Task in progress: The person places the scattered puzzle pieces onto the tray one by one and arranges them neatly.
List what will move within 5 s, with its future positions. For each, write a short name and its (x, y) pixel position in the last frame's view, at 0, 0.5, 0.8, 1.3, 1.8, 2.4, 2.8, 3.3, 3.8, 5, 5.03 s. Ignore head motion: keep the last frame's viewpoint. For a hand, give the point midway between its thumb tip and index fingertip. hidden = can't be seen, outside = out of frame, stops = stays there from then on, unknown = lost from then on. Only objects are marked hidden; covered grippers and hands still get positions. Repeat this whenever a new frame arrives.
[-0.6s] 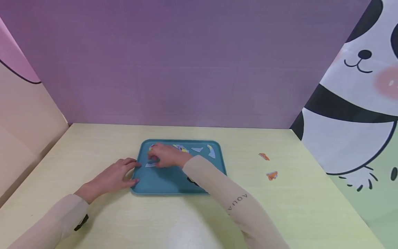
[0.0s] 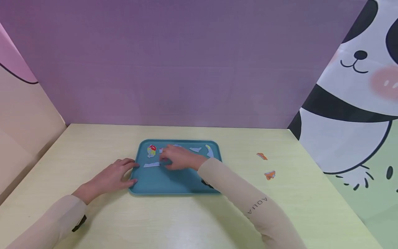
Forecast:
right hand: (173, 163) (186, 166) (195, 168) (210, 169) (228, 167) (250, 167) (261, 168) (270, 170) (273, 173) stops

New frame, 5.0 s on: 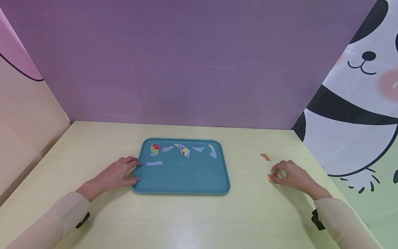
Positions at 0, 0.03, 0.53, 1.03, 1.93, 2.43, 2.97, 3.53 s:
orange wedge-shaped puzzle piece: (273, 176) (273, 176) (273, 175) (272, 173) (266, 171) (254, 168) (239, 165) hidden
right hand: (276, 175) (276, 175) (275, 174) (274, 173) (268, 170) (257, 167) (243, 164) unknown

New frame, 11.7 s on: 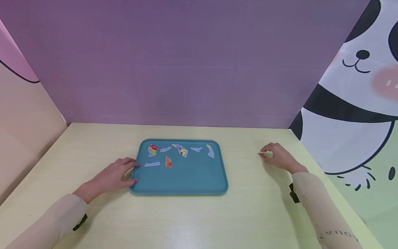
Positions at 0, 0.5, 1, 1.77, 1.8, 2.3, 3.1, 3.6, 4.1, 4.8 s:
narrow orange puzzle piece: (263, 156) (263, 155) (263, 156) (263, 155) (263, 155) (263, 156) (259, 156) (251, 156) (240, 157) (219, 160)
right hand: (267, 155) (266, 155) (266, 155) (266, 155) (266, 155) (266, 156) (263, 156) (255, 155) (244, 157) (227, 161)

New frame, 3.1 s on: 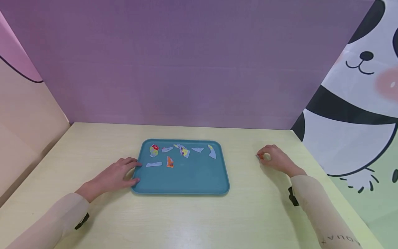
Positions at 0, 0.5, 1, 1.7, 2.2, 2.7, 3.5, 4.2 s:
narrow orange puzzle piece: (261, 157) (252, 157) (241, 158) (221, 160) (208, 162) (196, 162) (187, 162) (186, 162)
right hand: (264, 157) (257, 156) (246, 158) (228, 162) (215, 162) (204, 163) (196, 163) (194, 163)

